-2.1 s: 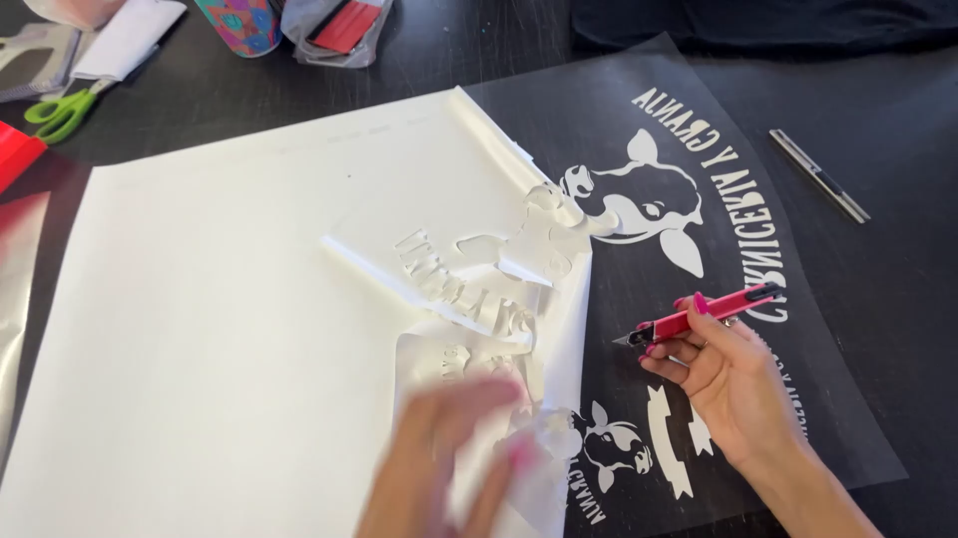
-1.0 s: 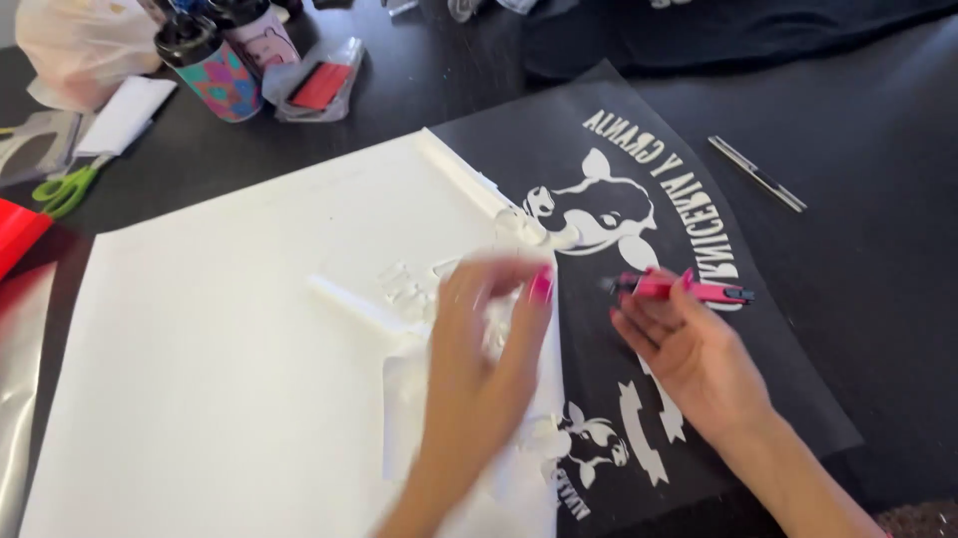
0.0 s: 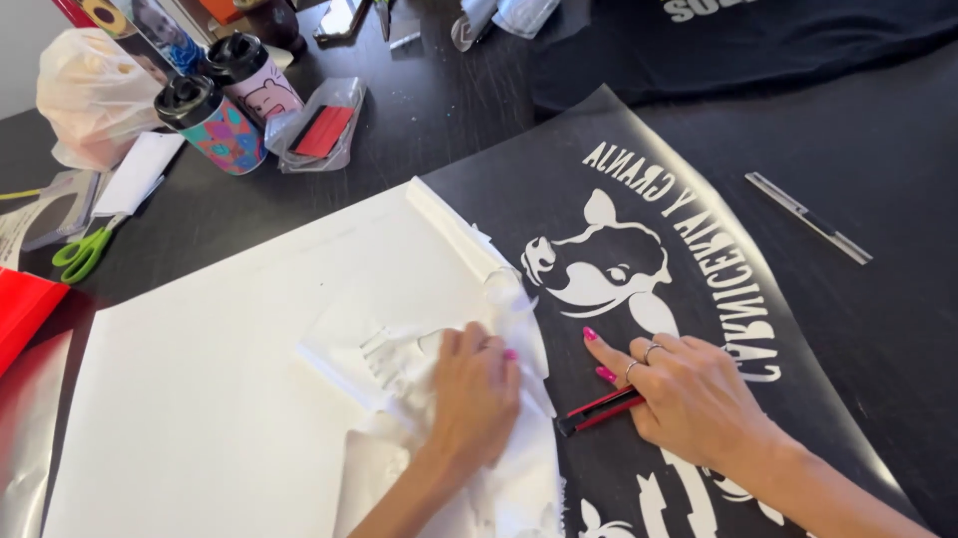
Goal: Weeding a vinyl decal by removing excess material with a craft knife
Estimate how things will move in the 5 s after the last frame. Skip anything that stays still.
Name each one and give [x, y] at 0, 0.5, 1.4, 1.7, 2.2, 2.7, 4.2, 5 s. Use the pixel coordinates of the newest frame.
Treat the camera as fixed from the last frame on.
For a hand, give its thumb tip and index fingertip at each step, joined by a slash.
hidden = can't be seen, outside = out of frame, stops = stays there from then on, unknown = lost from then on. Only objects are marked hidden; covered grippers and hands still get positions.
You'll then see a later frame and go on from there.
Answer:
red craft knife: [606, 407] [610, 408] [629, 400] [604, 529] [604, 525] [603, 529] outside outside
white excess vinyl sheet: [449, 374] [412, 384] [404, 435] [401, 438] [391, 443] [391, 440] [404, 449] [397, 453]
left hand: [506, 359]/[500, 380] [466, 389]/[456, 405] outside/[537, 487] [502, 535]/[520, 495] outside/[496, 516] outside/[484, 518] outside outside
right hand: [655, 393]/[592, 336] [663, 386]/[596, 335] [667, 392]/[606, 333] [650, 461]/[560, 425] [654, 475]/[553, 434] [652, 473]/[552, 434] outside outside

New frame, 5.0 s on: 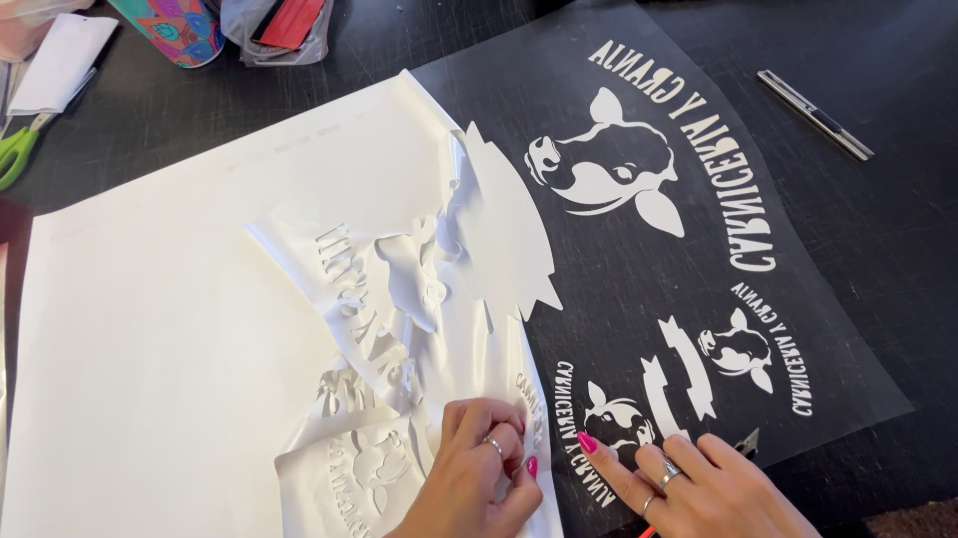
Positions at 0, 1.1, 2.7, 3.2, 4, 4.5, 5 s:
red craft knife: [650, 531] [758, 536] [746, 509] [692, 435] [675, 442] [666, 437] [665, 436]
white excess vinyl sheet: [415, 344] [396, 390] [400, 385] [409, 379] [401, 380] stops
left hand: [527, 473]/[507, 484] [521, 482]/[506, 471] outside [545, 481]/[514, 487] [518, 481]/[504, 475] [519, 476]/[503, 479] [521, 477]/[501, 485]
right hand: outside/[590, 445] [723, 443]/[713, 468] [659, 482]/[632, 462] [629, 452]/[621, 439] [605, 464]/[604, 453] [596, 455]/[598, 450] [595, 454]/[597, 454]

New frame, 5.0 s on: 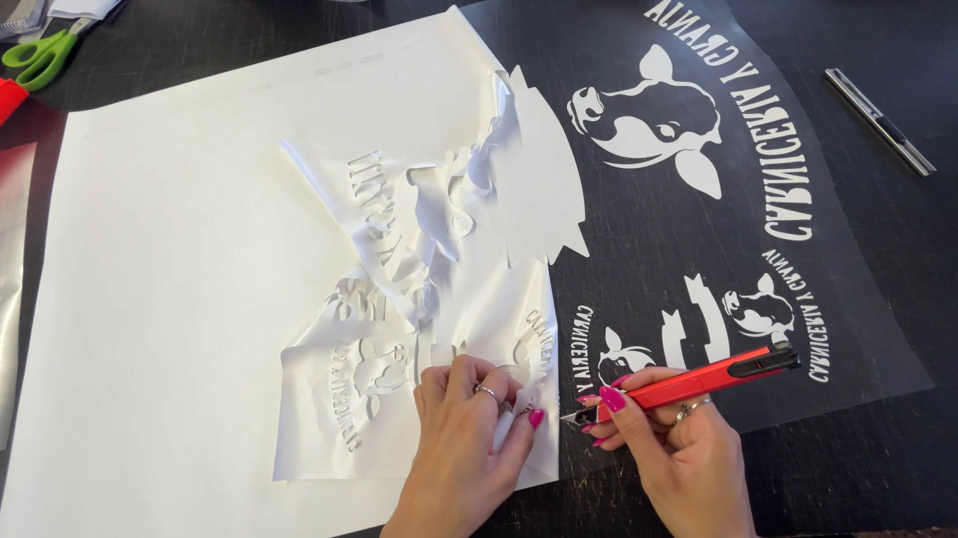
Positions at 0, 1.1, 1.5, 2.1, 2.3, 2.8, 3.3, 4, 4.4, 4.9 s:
red craft knife: [686, 386] [688, 368] [754, 357] [660, 352] [658, 351] [655, 349] [654, 348] [657, 352] [662, 352] [653, 358]
left hand: [532, 413]/[510, 420] [556, 414]/[518, 422] [537, 415]/[508, 417] [539, 417]/[508, 420] [538, 417]/[507, 421] [540, 416]/[507, 421] [538, 414]/[506, 424] [534, 417]/[498, 422] stops
right hand: [611, 397]/[611, 399] [621, 387]/[616, 385] [673, 372]/[673, 360] [594, 372]/[602, 383] [594, 372]/[602, 379] [592, 371]/[604, 374] [591, 371]/[602, 371] [593, 376]/[601, 376] [598, 376]/[606, 376] [593, 391]/[601, 381]

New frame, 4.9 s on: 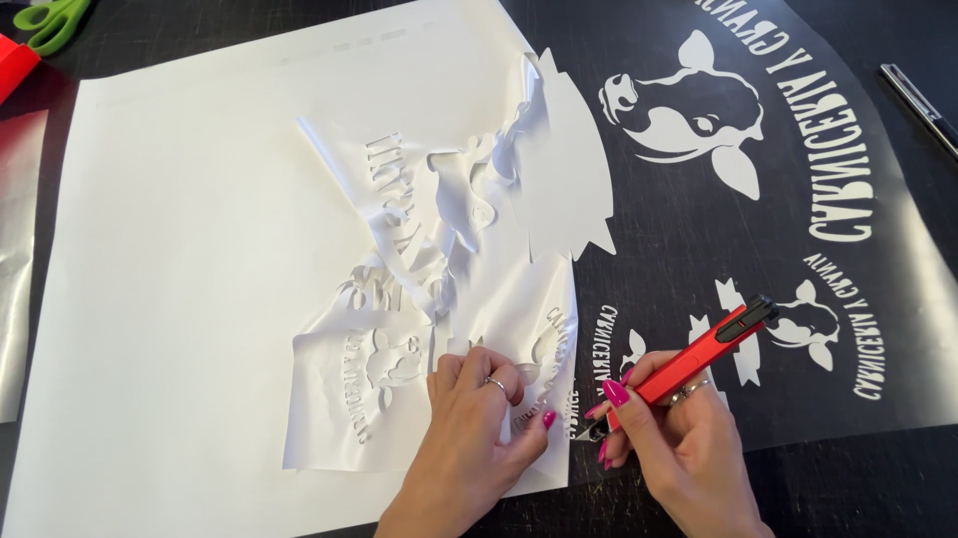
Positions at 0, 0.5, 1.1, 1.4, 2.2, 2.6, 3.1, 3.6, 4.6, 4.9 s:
red craft knife: [684, 366] [682, 365] [724, 344] [766, 328] [690, 323] stops
left hand: [548, 415]/[513, 418] [536, 411]/[509, 412] [527, 413]/[507, 412] [536, 414]/[525, 396] [556, 386]/[539, 382] stops
right hand: [618, 396]/[626, 387] [615, 394]/[624, 388] [699, 352]/[682, 356] [683, 344]/[688, 332] [627, 337]/[634, 339] stops

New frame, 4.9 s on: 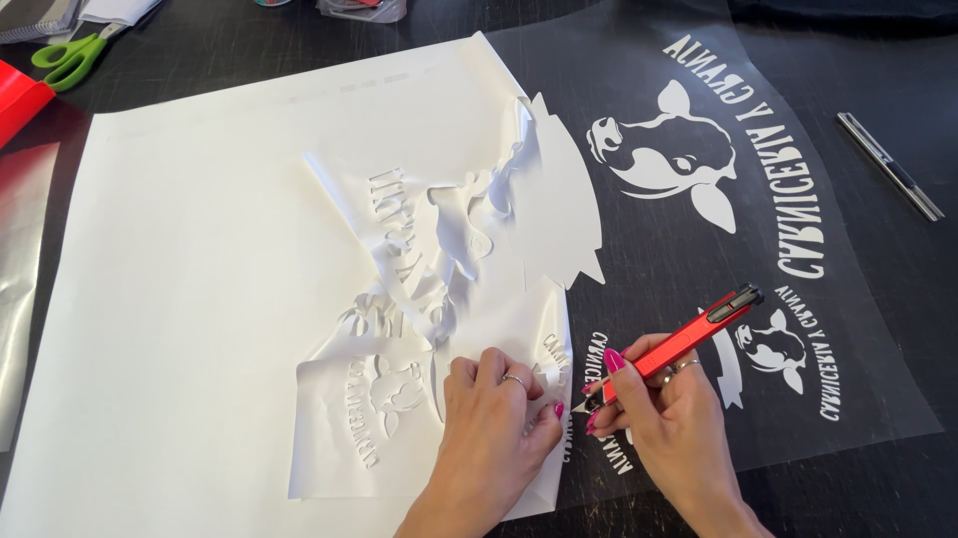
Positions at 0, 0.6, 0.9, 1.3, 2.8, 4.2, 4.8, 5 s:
red craft knife: [671, 348] [673, 348] [671, 348] [677, 348] [674, 311] [656, 318] [658, 319] [677, 311]
left hand: [552, 408]/[536, 404] [551, 409]/[536, 407] [551, 409]/[537, 409] [541, 405]/[525, 410] [559, 376]/[535, 376] [544, 374]/[519, 382] stops
right hand: [615, 364]/[621, 367] [616, 364]/[622, 369] [614, 363]/[622, 368] [622, 361]/[630, 365] [617, 326]/[619, 331] [602, 339]/[607, 339] [603, 341]/[607, 339] [627, 330]/[623, 329]

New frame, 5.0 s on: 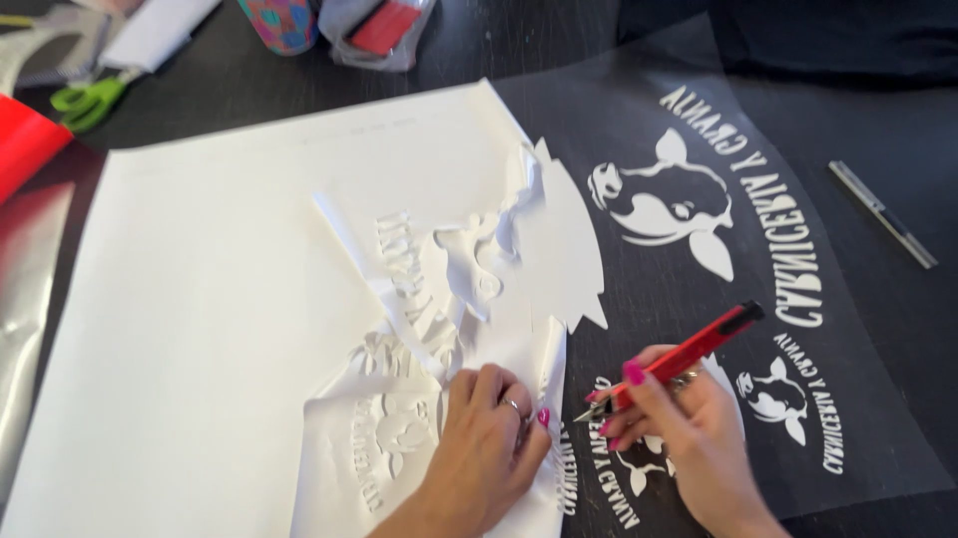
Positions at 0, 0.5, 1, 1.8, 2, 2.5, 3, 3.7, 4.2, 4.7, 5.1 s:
red craft knife: [677, 360] [713, 275] [709, 281] [708, 270] [715, 248] [569, 344] [562, 341] [560, 302] [566, 310] [564, 302] [543, 240]
white excess vinyl sheet: [446, 359] [447, 342] [451, 331] [436, 329] [438, 325] [419, 308] [423, 299] [418, 307] [411, 301] stops
left hand: [543, 424]/[522, 433] [591, 358]/[546, 326] [560, 319]/[542, 338] [534, 329]/[531, 312] [564, 297]/[535, 279] [535, 273]/[526, 274] [527, 268]/[511, 287] [500, 286]/[508, 285] [526, 258]/[521, 258] [509, 246]/[500, 255] [515, 254]/[505, 254]
right hand: [628, 378]/[624, 377] [653, 294]/[647, 290] [657, 289]/[655, 295] [668, 268]/[656, 276] [685, 263]/[670, 256] [614, 324]/[564, 276] [613, 321]/[561, 271] [614, 310]/[568, 218] [611, 306]/[563, 256] [612, 300]/[562, 248] [593, 243]/[539, 214]

